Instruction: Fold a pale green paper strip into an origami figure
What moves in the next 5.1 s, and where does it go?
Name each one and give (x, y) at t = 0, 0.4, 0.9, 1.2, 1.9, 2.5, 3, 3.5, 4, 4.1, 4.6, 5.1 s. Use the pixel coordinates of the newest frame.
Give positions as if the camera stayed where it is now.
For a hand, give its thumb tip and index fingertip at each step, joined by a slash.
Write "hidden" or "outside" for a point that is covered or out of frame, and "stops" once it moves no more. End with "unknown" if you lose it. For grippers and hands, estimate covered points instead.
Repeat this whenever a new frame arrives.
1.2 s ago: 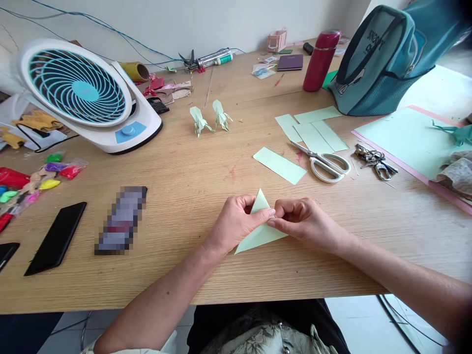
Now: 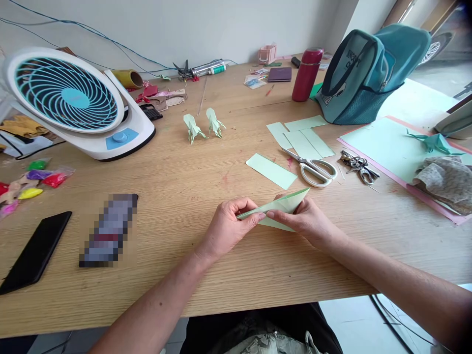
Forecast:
pale green folded paper triangle: (279, 209) (272, 207) (269, 205) (267, 205) (270, 203) (264, 212) (254, 215) (252, 210) (248, 211) (247, 208) (250, 201) (251, 200)
left hand: (266, 214)/(257, 222) (259, 207)/(252, 215) (243, 191)/(242, 198) (240, 190)/(241, 200) (233, 185)/(240, 192) (257, 202)/(247, 211) (260, 207)/(256, 210) (263, 211)/(262, 208) (262, 217)/(262, 213) (262, 213)/(260, 211) (245, 194)/(238, 188) (241, 194)/(239, 189)
right hand: (264, 216)/(276, 218) (269, 211)/(272, 215) (279, 196)/(290, 219) (278, 194)/(286, 212) (275, 200)/(287, 215) (266, 212)/(282, 224) (254, 223)/(275, 229) (259, 218)/(275, 225) (265, 211)/(270, 218) (266, 209)/(273, 218) (267, 206)/(271, 213) (266, 207)/(268, 214)

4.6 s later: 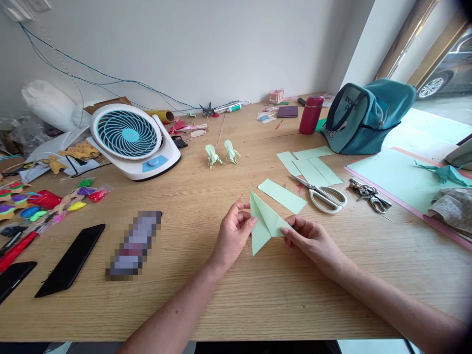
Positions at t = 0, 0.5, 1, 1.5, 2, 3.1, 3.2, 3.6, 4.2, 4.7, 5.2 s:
pale green folded paper triangle: (264, 223) (265, 222) (262, 227) (258, 236) (272, 244) (280, 243) (284, 244) (287, 248) (288, 249) (286, 248) (281, 260)
left hand: (260, 216)/(253, 210) (256, 216)/(254, 211) (255, 215)/(247, 226) (254, 218)/(243, 229) (258, 216)/(261, 233) (277, 255)/(295, 244) (277, 256)/(294, 245) (276, 263)/(289, 244) (288, 277)/(288, 244) (284, 260)/(286, 237) (284, 265)/(276, 241)
right hand: (280, 228)/(283, 236) (279, 230)/(281, 237) (278, 232)/(279, 236) (288, 225)/(284, 220) (290, 229)/(283, 226) (304, 217)/(293, 233) (310, 214)/(296, 232) (310, 221)/(306, 240) (305, 237)/(310, 247) (305, 247)/(307, 242) (303, 251)/(307, 247)

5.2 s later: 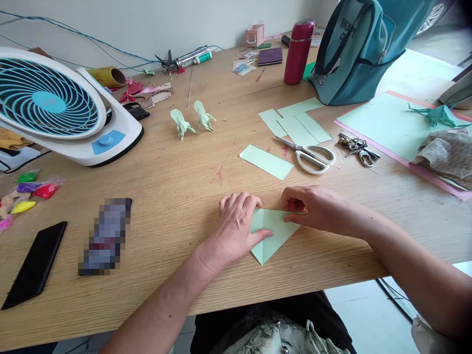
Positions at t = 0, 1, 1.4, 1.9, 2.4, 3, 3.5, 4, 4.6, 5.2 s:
pale green folded paper triangle: (266, 229) (250, 221) (247, 221) (248, 221) (247, 223) (240, 214) stops
left hand: (270, 233)/(261, 212) (244, 208)/(239, 221) (245, 208)/(240, 207) (242, 202)/(239, 205) (259, 256)/(259, 218) (254, 256)/(251, 208) (255, 262)/(251, 210) (250, 247)/(250, 208) (253, 249)/(250, 209) (257, 260)/(251, 214)
right hand: (289, 217)/(293, 213) (271, 212)/(266, 205) (260, 240)/(249, 227) (259, 242)/(246, 229) (269, 219)/(259, 216) (261, 238)/(243, 206) (260, 240)/(241, 211) (276, 291)/(252, 241) (323, 201)/(308, 194) (326, 224)/(315, 193)

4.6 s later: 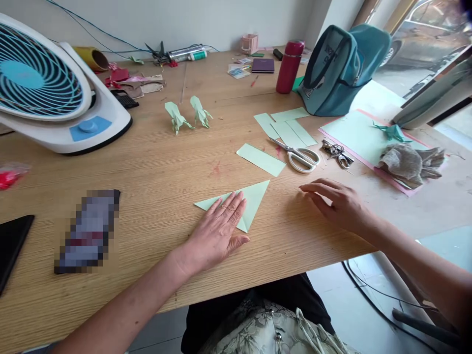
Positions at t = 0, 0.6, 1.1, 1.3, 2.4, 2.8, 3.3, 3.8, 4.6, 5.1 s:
left hand: (250, 239)/(247, 202) (254, 248)/(248, 207) (257, 255)/(251, 210) (261, 265)/(254, 216) (262, 268)/(256, 218) (260, 260)/(248, 214) (237, 224)/(239, 205) stops
right hand: (311, 195)/(298, 190) (313, 216)/(305, 188) (297, 196)/(283, 189) (278, 184)/(272, 185) (264, 190)/(262, 188) (264, 198)/(263, 192) (263, 197)/(263, 193) (256, 202)/(255, 191) (261, 192)/(266, 201) (260, 200)/(260, 199)

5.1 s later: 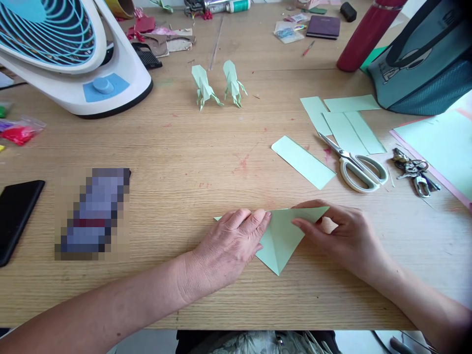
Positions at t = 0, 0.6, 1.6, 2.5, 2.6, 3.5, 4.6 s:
pale green folded paper triangle: (275, 233) (272, 225) (274, 237) (270, 247) (271, 246) (270, 241) (264, 234)
left hand: (258, 242)/(268, 216) (250, 233)/(268, 212) (254, 228)/(267, 215) (257, 233)/(267, 228) (258, 241)/(266, 239) (258, 267)/(269, 268) (264, 272)/(275, 264)
right hand: (296, 219)/(295, 216) (304, 218)/(287, 210) (301, 237)/(277, 226) (300, 250)/(277, 240) (300, 250)/(277, 239) (298, 249)/(278, 240) (290, 253)/(273, 229)

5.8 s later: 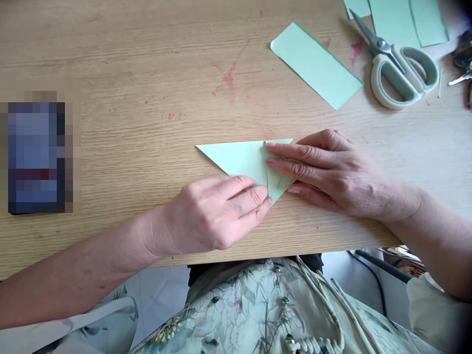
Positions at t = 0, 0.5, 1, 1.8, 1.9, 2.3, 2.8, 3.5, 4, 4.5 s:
left hand: (254, 207)/(268, 204) (255, 205)/(268, 205) (253, 205)/(274, 200) (256, 202)/(275, 199) (253, 192)/(273, 187) (253, 174)/(268, 165) (251, 172)/(265, 164) (247, 176)/(278, 162) (246, 176)/(279, 162) (243, 176)/(278, 162)
right hand: (289, 188)/(271, 163) (289, 188)/(268, 164) (289, 188)/(270, 164) (289, 186)/(268, 159) (290, 185)/(266, 161) (291, 190)/(266, 163) (291, 187)/(267, 159) (311, 179)/(277, 159) (312, 178)/(280, 165) (323, 186)/(290, 175)

